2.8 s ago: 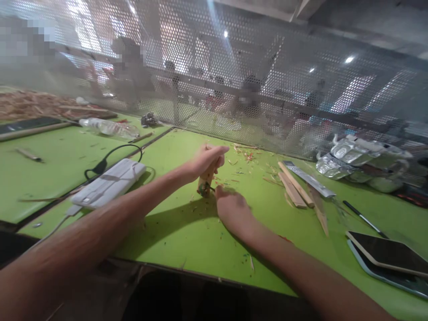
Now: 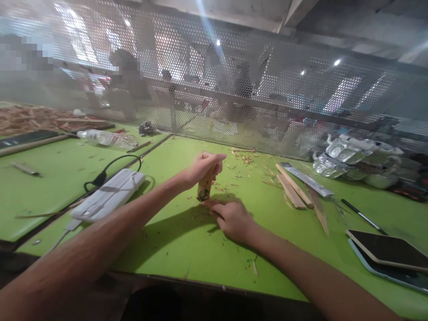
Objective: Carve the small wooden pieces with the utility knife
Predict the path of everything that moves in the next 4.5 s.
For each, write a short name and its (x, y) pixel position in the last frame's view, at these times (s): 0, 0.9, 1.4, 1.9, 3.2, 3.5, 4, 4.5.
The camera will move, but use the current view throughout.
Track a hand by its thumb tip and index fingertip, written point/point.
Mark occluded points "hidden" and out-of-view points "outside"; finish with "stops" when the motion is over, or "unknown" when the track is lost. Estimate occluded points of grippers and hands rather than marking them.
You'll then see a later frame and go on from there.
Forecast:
right hand: (215, 212)/(201, 203) (217, 210)/(201, 196) (220, 214)/(200, 197) (219, 213)/(206, 212) (222, 197)/(210, 189) (224, 195)/(213, 186) (225, 196)/(215, 188) (223, 198)/(212, 189)

